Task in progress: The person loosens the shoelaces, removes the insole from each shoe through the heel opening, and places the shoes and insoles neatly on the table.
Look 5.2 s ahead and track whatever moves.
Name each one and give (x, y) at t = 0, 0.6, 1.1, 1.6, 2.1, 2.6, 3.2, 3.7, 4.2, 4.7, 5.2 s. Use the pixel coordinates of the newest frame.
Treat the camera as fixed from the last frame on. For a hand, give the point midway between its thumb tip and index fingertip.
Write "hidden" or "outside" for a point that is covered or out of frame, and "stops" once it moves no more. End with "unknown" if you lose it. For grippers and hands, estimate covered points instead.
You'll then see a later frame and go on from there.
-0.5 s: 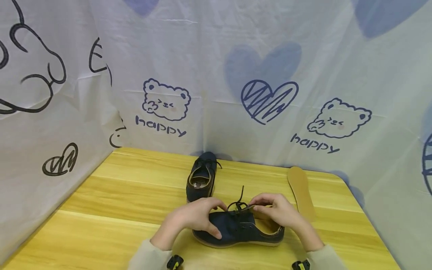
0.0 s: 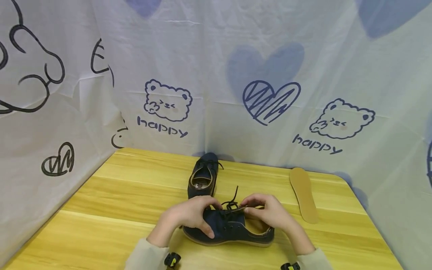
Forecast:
tan insole: (256, 228) (256, 228) hidden hidden hidden hidden hidden hidden (249, 221) (251, 221) (256, 222)
right hand: (240, 203) (244, 202) (245, 214) (245, 218) (244, 217) (245, 220) (244, 217) (243, 212) (240, 209) (242, 206) (253, 206)

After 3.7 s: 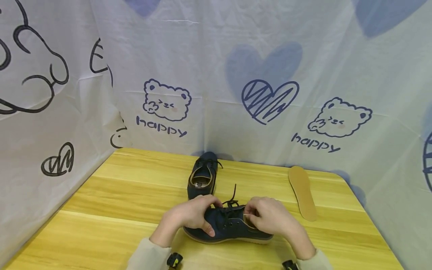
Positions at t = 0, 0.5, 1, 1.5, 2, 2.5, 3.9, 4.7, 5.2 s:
tan insole: hidden (249, 220) (251, 220) (256, 220) (256, 220) (255, 220) (252, 220) (255, 218) (258, 218)
right hand: (243, 211) (240, 208) (242, 205) (253, 205) (253, 205) (251, 219) (255, 222) (264, 219) (274, 219)

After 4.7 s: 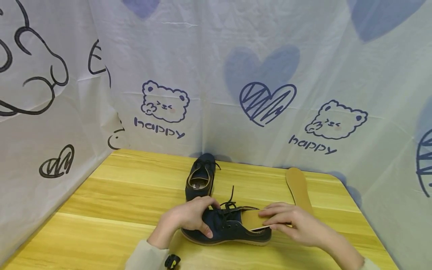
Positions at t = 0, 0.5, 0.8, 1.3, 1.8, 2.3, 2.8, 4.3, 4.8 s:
tan insole: (252, 220) (256, 220) (258, 220) (264, 220) (272, 219) (281, 218) (287, 209) (329, 184) (324, 192)
right hand: (262, 221) (272, 220) (276, 220) (285, 221) (295, 221) (305, 224) (308, 222) (327, 192) (319, 200)

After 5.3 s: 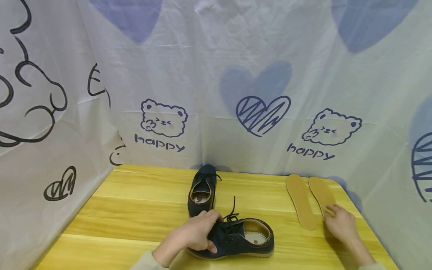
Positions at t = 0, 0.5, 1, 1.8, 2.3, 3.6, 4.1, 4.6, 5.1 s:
navy lace-up shoe: (230, 239) (230, 239) (230, 239) (235, 241) (248, 246) (244, 233) (238, 221) (235, 206) (235, 198)
left hand: (219, 231) (219, 231) (219, 231) (224, 232) (234, 238) (230, 236) (230, 224) (227, 207) (228, 199)
right hand: (318, 204) (286, 196) (255, 219) (254, 229) (267, 235) (255, 237) (238, 222) (234, 206) (236, 197)

